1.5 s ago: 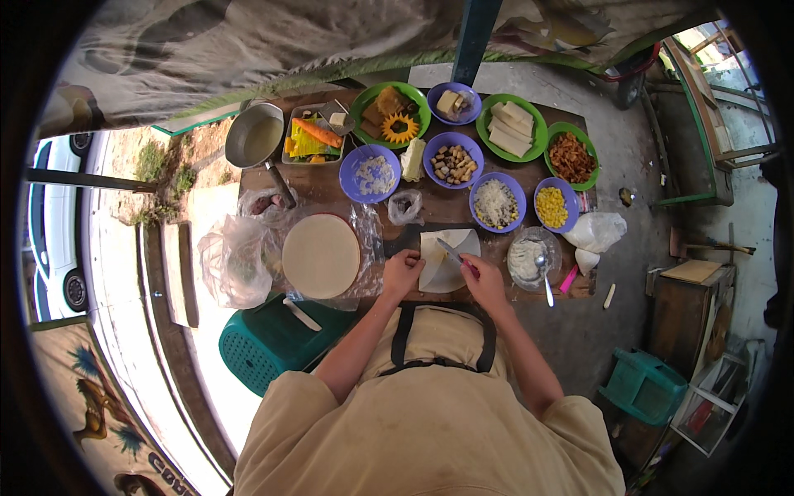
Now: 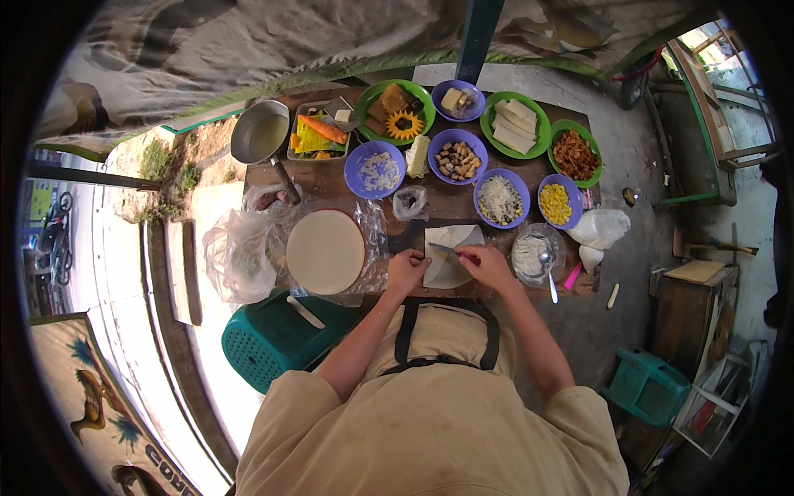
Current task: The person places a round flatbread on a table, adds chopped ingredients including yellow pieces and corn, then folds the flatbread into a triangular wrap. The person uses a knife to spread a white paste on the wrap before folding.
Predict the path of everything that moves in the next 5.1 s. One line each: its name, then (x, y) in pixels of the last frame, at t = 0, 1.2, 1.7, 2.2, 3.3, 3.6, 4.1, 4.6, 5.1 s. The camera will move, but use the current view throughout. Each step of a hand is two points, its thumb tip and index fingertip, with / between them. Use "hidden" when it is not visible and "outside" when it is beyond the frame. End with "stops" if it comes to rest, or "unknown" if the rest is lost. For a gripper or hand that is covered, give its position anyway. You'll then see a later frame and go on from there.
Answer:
pink-handled knife: (455, 253) (464, 249) (452, 251) (453, 242) (498, 275) (503, 273) (500, 270) stops
left hand: (428, 261)/(420, 257) (429, 262)/(421, 258) (429, 263)/(422, 259) (429, 262)/(422, 261) (435, 256)/(423, 245) (440, 272)/(433, 244) (444, 281)/(442, 246) stops
right hand: (463, 259)/(460, 249) (470, 256)/(468, 246) (458, 255)/(455, 247) (458, 249)/(456, 239) (497, 286)/(501, 283) (498, 281)/(503, 279) (462, 238)/(486, 230) (461, 232)/(484, 226) (459, 234)/(466, 235)

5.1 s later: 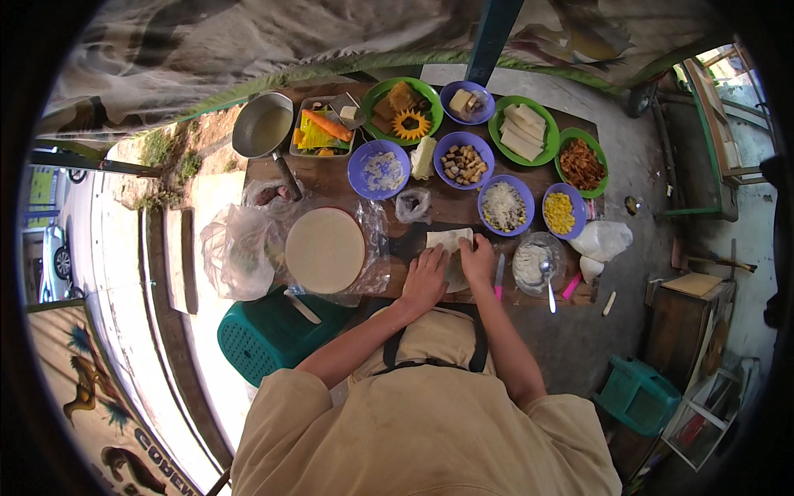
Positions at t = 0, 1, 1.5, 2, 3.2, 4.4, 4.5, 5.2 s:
thin pale folded flatbread wrapper: (450, 257) (441, 262) (441, 263) (434, 263) (432, 261) (437, 261) stops
left hand: (444, 285)/(445, 251) (433, 236)/(428, 236) (431, 237)/(426, 238) (427, 239)/(424, 239) (424, 235)/(419, 233) (425, 261)/(425, 254) (424, 262)/(424, 256) (432, 246)/(424, 237)
right hand: (461, 239)/(467, 240) (449, 246)/(447, 237) (444, 234)/(446, 229) (434, 263)/(437, 235) (425, 261)/(434, 234) (439, 251)/(439, 232) (445, 250)/(445, 232) (443, 242)/(454, 227)

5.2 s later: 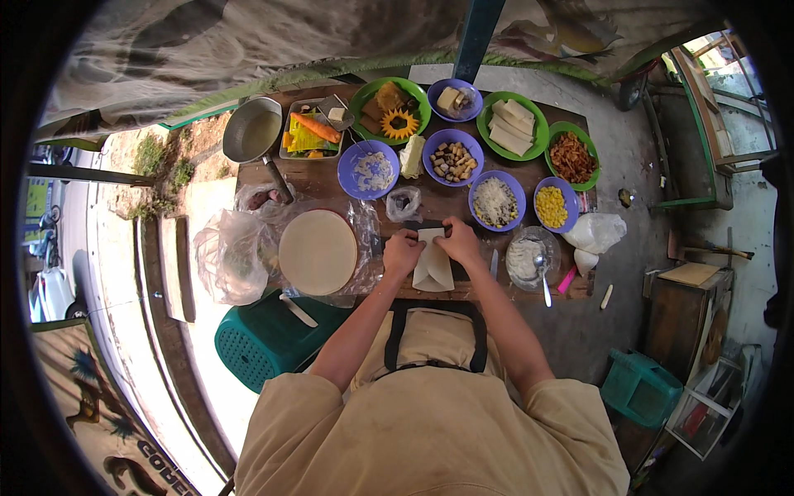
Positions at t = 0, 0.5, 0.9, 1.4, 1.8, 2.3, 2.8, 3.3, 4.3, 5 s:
thin pale folded flatbread wrapper: (433, 260) (436, 252) (427, 243) (432, 245) (433, 251) (430, 250) (431, 250) (426, 244) (424, 245) (427, 232)
left hand: (424, 244)/(416, 236) (435, 236)/(435, 223) (441, 269)/(440, 246) (428, 262)/(423, 242) (420, 248)/(410, 240) (422, 241)/(411, 240) (426, 247)/(416, 243) (425, 237)/(418, 238) (427, 243)/(423, 235) (421, 227)/(410, 195)
right hand: (436, 240)/(446, 225) (453, 244)/(465, 236) (446, 240)/(457, 227) (442, 239)/(451, 223) (443, 263)/(454, 262) (446, 252)/(458, 249) (445, 239)/(457, 227) (441, 240)/(451, 229) (440, 240)/(439, 229) (443, 241)/(435, 225)

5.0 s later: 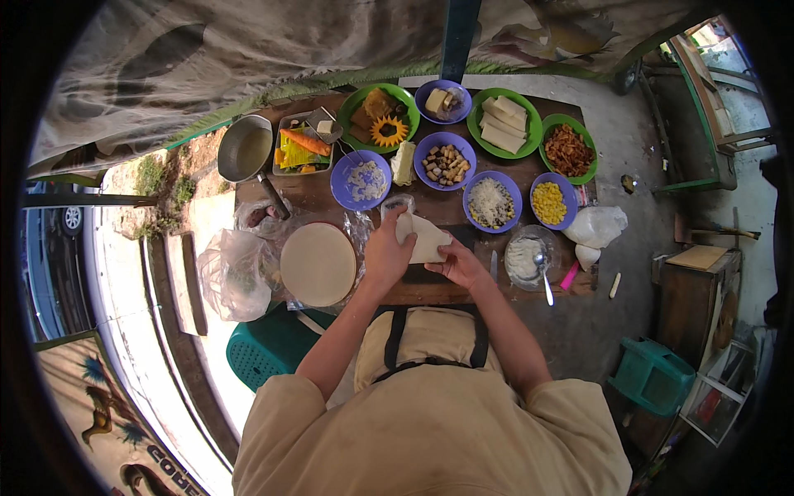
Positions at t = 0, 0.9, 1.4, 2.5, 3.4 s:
thin pale folded flatbread wrapper: (423, 239) (423, 225) (424, 229) (441, 256) (431, 236)
left hand: (415, 235)/(403, 204) (430, 229)/(430, 223) (427, 232)/(426, 229) (433, 265)/(441, 239) (435, 248)/(435, 232)
right hand: (440, 247)/(432, 230) (444, 241)/(442, 225) (439, 246)/(441, 236) (445, 251)/(444, 248) (447, 244)/(449, 234)

